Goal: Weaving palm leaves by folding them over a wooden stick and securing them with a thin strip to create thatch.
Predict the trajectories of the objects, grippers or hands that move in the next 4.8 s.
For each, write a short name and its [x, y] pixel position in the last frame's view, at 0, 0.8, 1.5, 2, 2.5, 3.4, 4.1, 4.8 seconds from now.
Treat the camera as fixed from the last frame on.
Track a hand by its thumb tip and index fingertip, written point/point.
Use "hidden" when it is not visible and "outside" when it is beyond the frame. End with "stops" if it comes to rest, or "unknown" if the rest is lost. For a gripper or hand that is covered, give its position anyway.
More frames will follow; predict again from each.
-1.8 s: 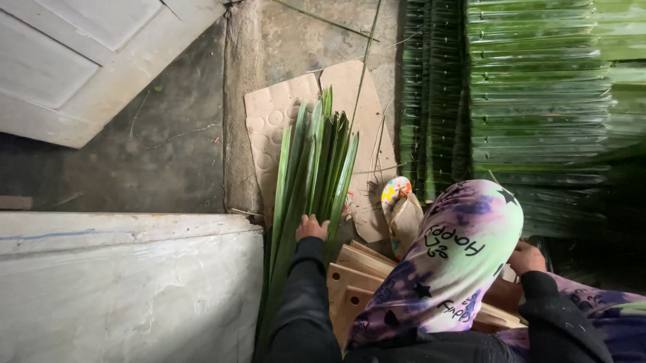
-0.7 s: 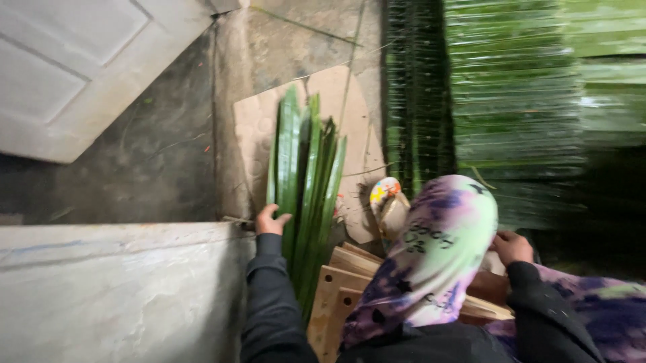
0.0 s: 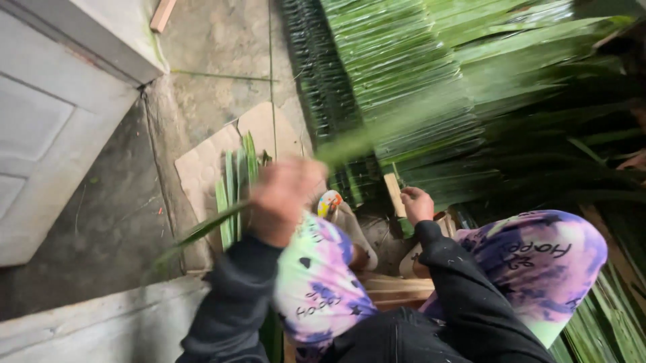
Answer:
pair of green palm leaves: [328, 156] [405, 193] [380, 180] [378, 179] [382, 181] [384, 187] stops
palm thatch panel on wooden stick: [404, 81] [402, 70] [394, 63] [390, 67] [393, 67] [400, 74] [401, 78] [397, 81]
left hand: [296, 165]/[312, 158] [387, 206]/[397, 193] [370, 192]/[371, 182] [368, 172]/[366, 154] [373, 184]/[373, 172] stops
right hand: [401, 196]/[403, 191] [393, 202]/[397, 195] [403, 176]/[399, 183] [398, 182]/[406, 192] stops

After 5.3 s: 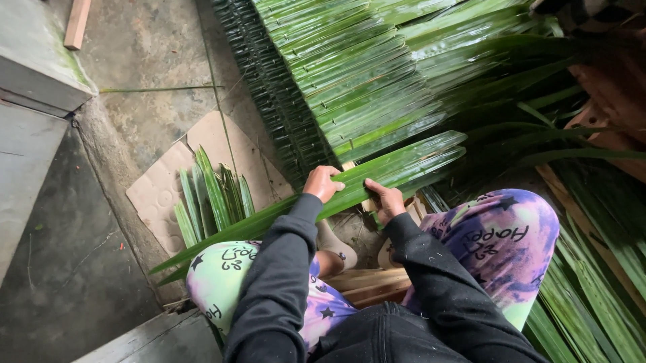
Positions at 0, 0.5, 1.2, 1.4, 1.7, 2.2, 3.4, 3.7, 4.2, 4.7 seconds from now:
pair of green palm leaves: [349, 187] [349, 185] [381, 173] [385, 170] [402, 165] [400, 162] [407, 167] [410, 181] [404, 159] [398, 152]
palm thatch panel on wooden stick: [350, 73] [350, 72] [354, 66] [352, 62] [340, 58] [335, 52] [342, 53] [343, 57] stops
left hand: [343, 187]/[341, 177] [343, 187]/[341, 177] [355, 178]/[337, 184] [359, 173]/[344, 173] [366, 169]/[357, 169] [365, 165]/[355, 166] [336, 134]/[341, 148] [344, 137]/[342, 144] [345, 137]/[343, 143] [345, 144]/[340, 141]
right hand: [363, 178]/[376, 185] [365, 176]/[377, 185] [364, 176]/[378, 185] [364, 176]/[376, 184] [362, 176]/[374, 187] [412, 149]/[406, 160] [419, 137]/[426, 152] [429, 156]/[434, 175] [426, 136]/[432, 152] [419, 123]/[424, 144]

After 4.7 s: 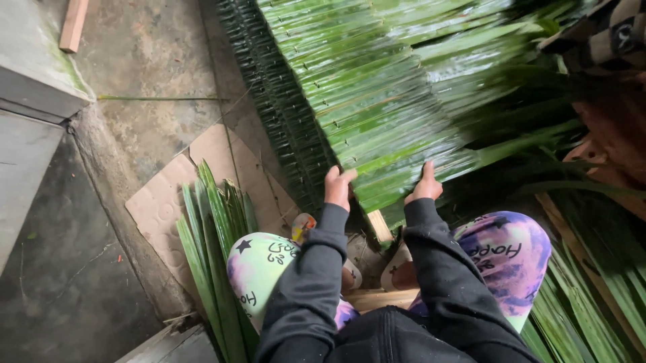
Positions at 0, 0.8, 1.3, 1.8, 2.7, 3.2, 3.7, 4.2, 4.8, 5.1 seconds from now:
pair of green palm leaves: [409, 177] [402, 176] [411, 170] [416, 168] [413, 167] [416, 170] [414, 174] [417, 172] [417, 166] [417, 163]
palm thatch panel on wooden stick: [361, 86] [358, 80] [359, 77] [363, 81] [360, 80] [366, 84] [369, 95] [376, 98] [375, 97] [372, 91]
short thin stitching strip: [353, 161] [353, 161] [353, 161] [371, 171] [357, 174] [361, 178] [361, 178] [366, 172] [358, 195] [354, 206]
left hand: [356, 167]/[350, 163] [358, 177]/[340, 162] [360, 175]/[341, 159] [365, 157]/[376, 145] [356, 173]/[357, 168] [359, 177]/[363, 176] [363, 181]/[364, 177] [333, 185]/[338, 181] [360, 200]/[361, 199] [356, 201]/[352, 192]
right hand: [431, 151]/[434, 170] [419, 151]/[424, 168] [379, 164]/[389, 176] [383, 165]/[387, 174] [379, 164]/[378, 173] [383, 165]/[378, 171] [389, 167]/[382, 171] [398, 163]/[391, 167] [395, 154]/[386, 159] [394, 151]/[386, 158]

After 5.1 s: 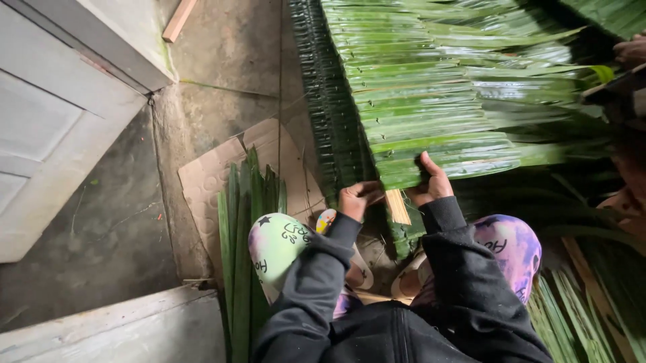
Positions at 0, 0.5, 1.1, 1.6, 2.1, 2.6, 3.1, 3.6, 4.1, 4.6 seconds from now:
short thin stitching strip: [378, 198] hidden hidden hidden hidden hidden hidden hidden [382, 165] [399, 184]
left hand: [382, 193]/[379, 184] [384, 193]/[389, 192] [394, 182]/[394, 186] [387, 179]/[395, 175] [383, 178]/[390, 178] [383, 179]/[388, 189] [389, 181]/[395, 176] [391, 180]/[394, 186] [384, 169]/[380, 163] [429, 199]/[428, 203]
right hand: [426, 149]/[417, 156] [426, 149]/[418, 157] [426, 148]/[419, 157] [425, 149]/[419, 158] [425, 149]/[418, 158] [426, 149]/[420, 158] [427, 148]/[422, 156] [424, 148]/[421, 157] [425, 154]/[423, 162] [417, 158]/[425, 167]

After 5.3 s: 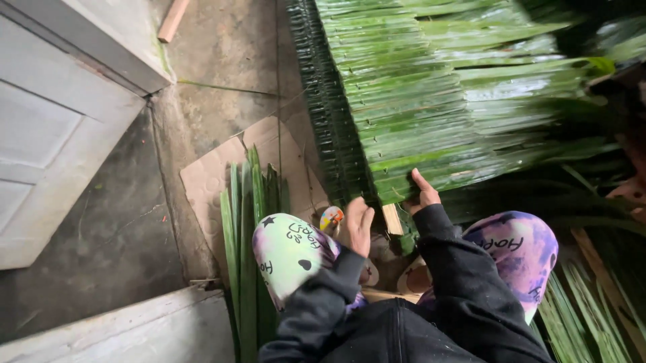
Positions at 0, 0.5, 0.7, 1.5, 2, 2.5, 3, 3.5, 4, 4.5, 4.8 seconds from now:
palm thatch panel on wooden stick: [409, 99] [400, 101] [398, 102] [400, 102] [397, 102] [399, 103] [399, 106] [397, 104] [400, 104] [400, 111] [384, 109]
short thin stitching strip: [398, 212] [389, 200] [388, 203] [388, 191] [386, 193] [388, 196] [400, 194] hidden hidden hidden hidden
left hand: [373, 209]/[363, 201] [385, 210]/[382, 209] [377, 198]/[381, 208] [393, 206]/[384, 205] [393, 214]/[382, 207] [394, 216]/[382, 209] [389, 207]/[382, 208] [384, 208]/[377, 208] [387, 209]/[379, 208] [399, 223]/[388, 213] [379, 213]/[373, 200]
right hand: [412, 165]/[409, 174] [389, 188]/[388, 198] [388, 198]/[389, 199] [392, 202]/[395, 203] [390, 206]/[394, 207] [407, 184]/[409, 187] [410, 181]/[411, 185] [400, 182]/[405, 191] [406, 177]/[413, 186] [381, 201]/[383, 212] [401, 206]/[400, 208]

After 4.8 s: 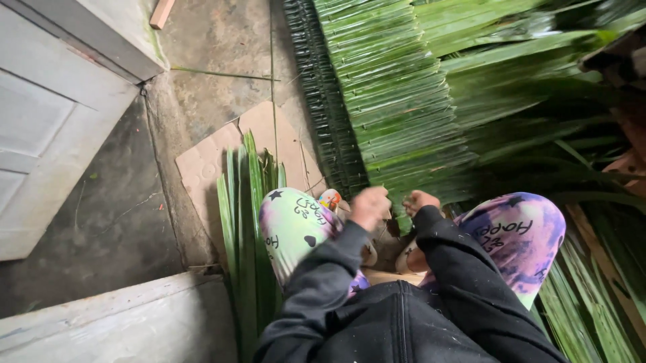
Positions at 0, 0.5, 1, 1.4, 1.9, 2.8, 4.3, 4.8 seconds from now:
long thin green strip: [273, 81] [273, 81] [273, 81] [273, 81] [266, 75] [269, 109] [406, 185] [394, 188]
left hand: [390, 201]/[384, 188] [225, 201]/[224, 199] [288, 189]/[290, 180] [285, 168]/[283, 163] [274, 166]/[273, 166] [258, 103]/[252, 93] [302, 125]/[306, 122] [305, 125]/[309, 123]
right hand: [412, 192]/[411, 195] [410, 183]/[410, 177] [407, 222]/[406, 201] [423, 233]/[412, 216] [421, 243]/[414, 235] [396, 205]/[389, 187] unknown

